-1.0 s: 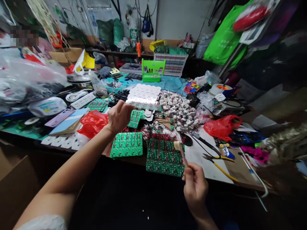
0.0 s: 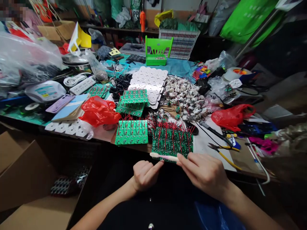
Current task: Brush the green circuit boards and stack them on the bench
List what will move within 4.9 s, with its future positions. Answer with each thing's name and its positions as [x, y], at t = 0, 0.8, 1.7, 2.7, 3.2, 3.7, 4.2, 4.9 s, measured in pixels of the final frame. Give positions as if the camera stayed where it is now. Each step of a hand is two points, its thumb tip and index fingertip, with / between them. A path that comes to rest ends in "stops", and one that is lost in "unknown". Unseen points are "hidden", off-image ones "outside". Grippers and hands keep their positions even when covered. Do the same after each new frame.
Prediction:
pink toothbrush: [168, 157] [177, 144] [189, 132] [204, 170] [207, 133] [194, 144] [176, 153] [174, 132]
green circuit board with red wires: [172, 144] [172, 144] [172, 144] [172, 144] [175, 141] [134, 88] [133, 93] [133, 93]
left hand: [157, 166]/[163, 161] [156, 158]/[155, 154] [156, 158]/[160, 153] [155, 159]/[163, 154] [157, 151]/[165, 145] [126, 94]/[128, 96] [154, 163]/[159, 159] [158, 163]/[161, 157]
right hand: [181, 159]/[178, 155] [189, 149]/[186, 146] [201, 139]/[199, 136] [220, 173]/[217, 169] [217, 142]/[217, 139] [206, 154]/[205, 150] [190, 156]/[188, 153] [187, 137]/[185, 135]

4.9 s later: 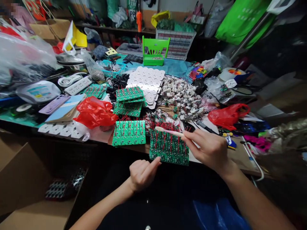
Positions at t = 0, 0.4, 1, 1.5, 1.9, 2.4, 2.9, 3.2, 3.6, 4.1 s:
pink toothbrush: [172, 132] [174, 138] [181, 154] [190, 159] [190, 134] [197, 164] [196, 142] [197, 151] [210, 169] [173, 153]
green circuit board with red wires: [169, 148] [169, 148] [169, 148] [169, 148] [169, 148] [169, 148] [169, 148] [169, 148] [173, 137] [131, 91]
left hand: [155, 163]/[159, 157] [151, 158]/[154, 154] [156, 159]/[157, 152] [156, 158]/[156, 151] [156, 158]/[157, 151] [156, 157]/[156, 151] [156, 157]/[156, 151] [157, 157]/[157, 151] [158, 144]/[159, 137] [122, 99]/[122, 94]
right hand: [184, 137]/[182, 134] [184, 142]/[181, 140] [195, 157]/[192, 154] [204, 161]/[202, 158] [201, 139]/[201, 136] [212, 167]/[210, 165] [208, 145]/[207, 145] [210, 154]/[208, 157] [226, 176]/[224, 176] [187, 158]/[185, 157]

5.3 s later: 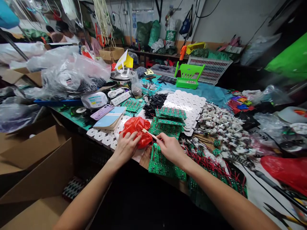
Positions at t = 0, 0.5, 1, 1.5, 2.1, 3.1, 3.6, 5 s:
pink toothbrush: [152, 135] [202, 163] [172, 142] [148, 135] [148, 135] [198, 160] [225, 221] [252, 222]
left hand: [137, 142]/[142, 135] [148, 153]/[149, 144] [150, 149]/[153, 142] [143, 142]/[145, 140] [142, 142]/[142, 142] [151, 157]/[156, 153] [198, 218]/[209, 213] [196, 206]/[205, 206]
right hand: [158, 139]/[156, 141] [219, 176]/[210, 170] [184, 153]/[176, 148] [153, 141]/[151, 139] [153, 140]/[149, 136] [215, 173]/[203, 166] outside/[240, 225] outside/[268, 226]

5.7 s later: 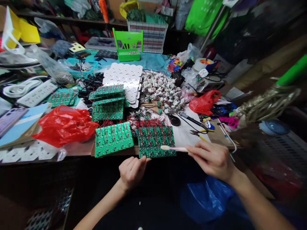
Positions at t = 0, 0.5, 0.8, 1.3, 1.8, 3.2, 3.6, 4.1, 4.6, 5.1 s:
pink toothbrush: [177, 149] [175, 127] [185, 157] [164, 137] [153, 161] [126, 72] [155, 158] [152, 127] [160, 132] [167, 147]
left hand: [146, 159]/[146, 160] [146, 159]/[145, 160] [146, 159]/[145, 161] [144, 164]/[148, 158] [144, 164]/[149, 160] [103, 113]/[99, 104] [150, 169]/[155, 159] stops
right hand: [190, 150]/[184, 146] [186, 131]/[182, 128] [200, 158]/[193, 154] [177, 139]/[171, 135] [168, 159]/[162, 155] [129, 84]/[131, 90] [165, 157]/[161, 151] [162, 130]/[159, 126] [168, 134]/[167, 132] [177, 147]/[176, 145]

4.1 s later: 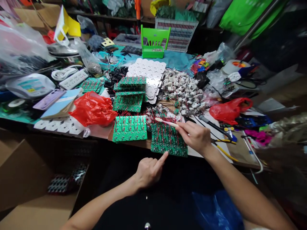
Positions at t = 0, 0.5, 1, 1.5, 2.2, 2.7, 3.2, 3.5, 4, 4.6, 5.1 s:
pink toothbrush: [169, 123] [176, 131] [181, 147] [189, 155] [197, 160] [194, 143] [195, 139] [205, 133] [156, 64] [146, 72] [145, 71]
green circuit board with red wires: [169, 139] [169, 139] [169, 139] [169, 139] [169, 139] [169, 139] [170, 139] [172, 140] [133, 74] [132, 80] [130, 77]
left hand: [160, 164]/[167, 153] [160, 163]/[167, 153] [159, 162]/[167, 154] [160, 160]/[165, 150] [158, 154]/[166, 148] [156, 153]/[165, 148] [150, 153]/[149, 144] [151, 150]/[147, 143] [117, 74]/[113, 72] [123, 77]/[119, 79] [122, 73]/[119, 77]
right hand: [178, 129]/[176, 125] [184, 134]/[183, 132] [193, 149]/[191, 147] [203, 156]/[200, 154] [211, 163]/[209, 159] [204, 149]/[203, 148] [191, 147]/[189, 146] [191, 145]/[191, 142] [147, 71]/[148, 75] [140, 76]/[143, 81] [141, 75]/[144, 79]

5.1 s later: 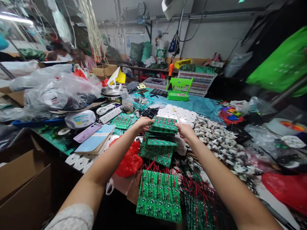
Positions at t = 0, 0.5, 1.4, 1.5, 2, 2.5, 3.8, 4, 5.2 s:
pink toothbrush: [178, 119] [176, 122] [167, 119] [168, 119] [155, 101] [129, 111] [186, 127] [179, 133] [169, 134]
green circuit board with red wires: [162, 142] [162, 142] [162, 142] [162, 142] [162, 142] [162, 142] [163, 139] [158, 148] [155, 146]
green circuit board with red wires: [164, 124] [163, 122] [158, 124] [159, 125] [144, 107] [120, 115] [126, 118] stops
left hand: [157, 120]/[153, 122] [157, 118]/[152, 118] [154, 125]/[147, 123] [154, 125]/[147, 123] [136, 113]/[132, 107] unknown
right hand: [174, 122]/[176, 127] [172, 124]/[175, 127] [167, 122]/[167, 127] [167, 122]/[168, 127] [154, 107]/[153, 111] [126, 115]/[128, 117] [173, 139]/[176, 138] [170, 148]/[175, 146] [165, 145]/[166, 145]

